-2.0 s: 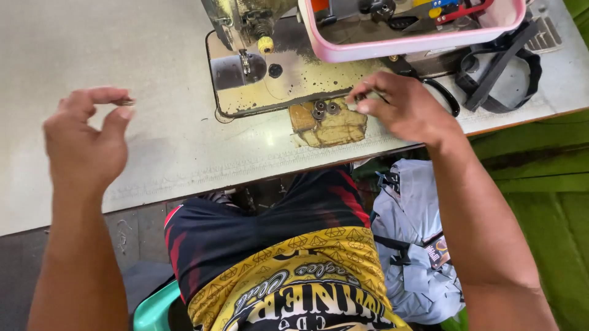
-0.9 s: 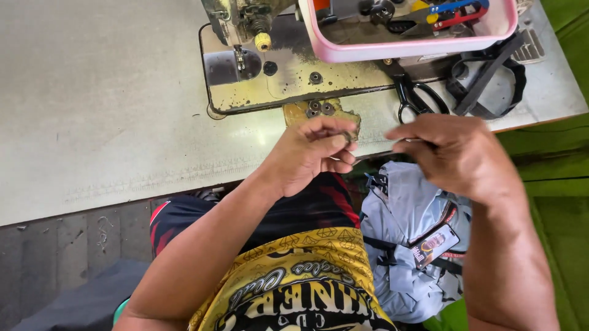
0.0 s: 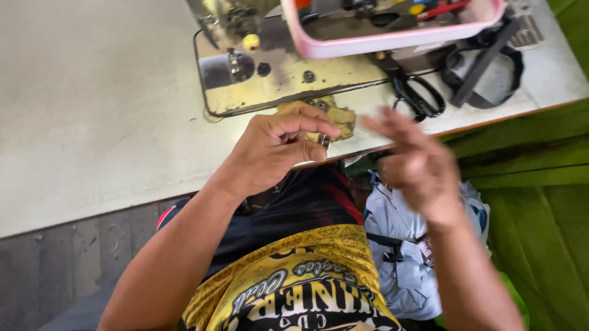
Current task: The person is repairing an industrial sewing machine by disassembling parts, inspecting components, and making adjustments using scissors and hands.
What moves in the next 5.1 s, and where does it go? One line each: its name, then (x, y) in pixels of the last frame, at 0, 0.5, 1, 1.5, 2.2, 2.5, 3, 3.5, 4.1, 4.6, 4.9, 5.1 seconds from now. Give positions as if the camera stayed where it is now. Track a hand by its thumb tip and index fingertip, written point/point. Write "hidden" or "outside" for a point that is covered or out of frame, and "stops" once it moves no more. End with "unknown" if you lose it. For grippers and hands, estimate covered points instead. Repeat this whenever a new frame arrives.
small metal bobbin: (324, 140) (317, 132) (318, 145) (334, 159) (322, 147) (321, 132) (330, 139) (331, 152) (327, 137) (372, 167) (397, 154) (434, 133)
left hand: (330, 153)/(338, 134) (328, 142)/(320, 119) (327, 153)/(321, 137) (339, 161)/(336, 144) (330, 157)/(322, 139) (328, 135)/(318, 125) (333, 138)/(324, 137) (335, 152)/(324, 145) (334, 148)/(316, 136) (381, 175)/(378, 156) (404, 161)/(404, 148) (441, 137)/(435, 130)
right hand: (407, 166)/(390, 113) (334, 160)/(325, 156) (339, 157)/(334, 169) (341, 134)/(338, 145) (325, 149)/(320, 164) (319, 173)/(326, 147) (371, 166)/(352, 174) (348, 155)/(344, 170) (366, 203)/(368, 166) (386, 183)/(371, 178) (402, 166)/(391, 162) (436, 143)/(429, 139)

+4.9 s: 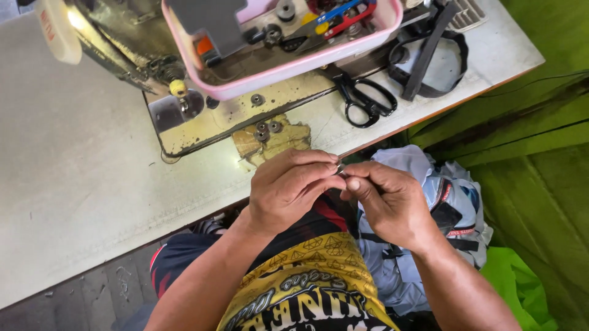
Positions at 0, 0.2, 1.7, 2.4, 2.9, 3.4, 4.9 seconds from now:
small metal bobbin: (339, 169) (371, 142) outside outside hidden hidden hidden
black elastic head strap: (428, 59) (428, 59) (428, 59) (428, 59) (428, 59) (428, 59) (144, 186)
left hand: (343, 178)/(337, 167) (376, 146)/(367, 142) (492, 20)/(498, 40) (459, 76)/(490, 57) outside (517, 113)/(494, 24) (113, 180)/(126, 142)
right hand: (350, 179)/(338, 176) (379, 150)/(371, 147) outside outside unknown

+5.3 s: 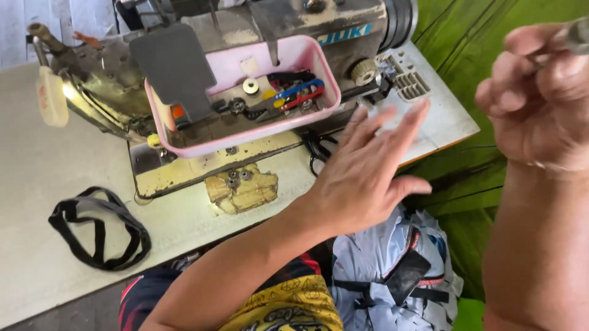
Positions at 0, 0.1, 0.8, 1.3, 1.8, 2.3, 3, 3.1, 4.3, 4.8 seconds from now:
small metal bobbin: (579, 35) (561, 36) (439, 40) (398, 50) (400, 46) (397, 44) (399, 45) (401, 43) (398, 48) (397, 52)
left hand: (432, 192)/(415, 107) (449, 180)/(455, 123) (422, 163)/(425, 165) (382, 158)/(379, 166) (378, 165)/(375, 170) (355, 164)/(356, 172) (369, 186)/(372, 191) (371, 186)/(372, 191) (370, 185)/(372, 191) (382, 187)/(371, 191)
right hand: (561, 61)/(526, 39) outside/(573, 28) (451, 42)/(444, 44) (405, 47)/(404, 49) (416, 40)/(403, 48) (416, 38)/(404, 43) (419, 39)/(408, 37) (418, 37)/(409, 36) (415, 41)/(406, 42) (413, 45)/(405, 48)

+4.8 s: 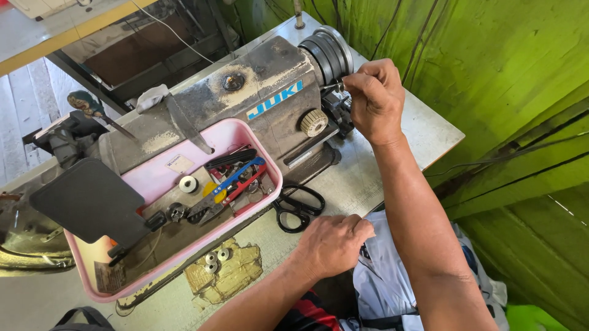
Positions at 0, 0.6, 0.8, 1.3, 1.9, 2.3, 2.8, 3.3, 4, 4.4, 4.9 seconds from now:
left hand: (368, 228)/(357, 237) (362, 220)/(354, 229) (360, 219)/(356, 225) (359, 219)/(359, 220) (354, 216)/(359, 215) (354, 214)/(359, 214) (351, 215)/(359, 215) (357, 214)/(359, 212) (353, 212)/(362, 196) (351, 209)/(358, 189) (348, 209)/(354, 186)

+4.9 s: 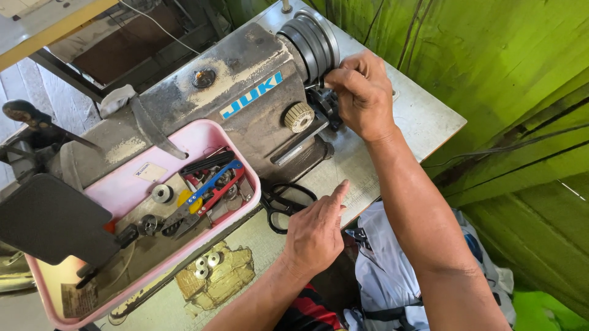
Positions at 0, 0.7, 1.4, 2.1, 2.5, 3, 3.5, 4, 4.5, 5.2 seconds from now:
left hand: (339, 206)/(344, 182) (327, 181)/(329, 150) (325, 173)/(328, 145) stops

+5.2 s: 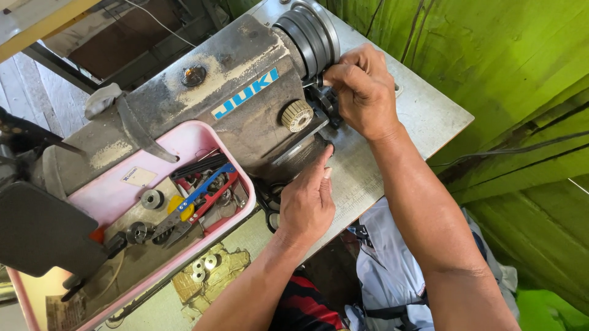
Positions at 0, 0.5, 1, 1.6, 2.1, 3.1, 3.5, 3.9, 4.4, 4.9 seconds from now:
small metal bobbin: (320, 79) (321, 80) (322, 80) (322, 81) (338, 91) (396, 144) (348, 94) (373, 50) (413, 70) (318, 74)
left hand: (326, 174)/(330, 148) (327, 174)/(330, 149) (327, 173)/(330, 149) (328, 173)/(331, 149) (325, 213)/(340, 197) (416, 264)/(347, 140) (342, 142)/(357, 143) (308, 320)/(319, 281) outside/(314, 318) (335, 130)/(351, 135)
right hand: (339, 69)/(327, 79) (337, 69)/(328, 79) (334, 68)/(328, 78) (340, 68)/(328, 77) (346, 85)/(341, 83) (413, 129)/(401, 126) (360, 81)/(350, 83) (383, 37)/(396, 50) (434, 34)/(423, 45) (324, 64)/(317, 63)

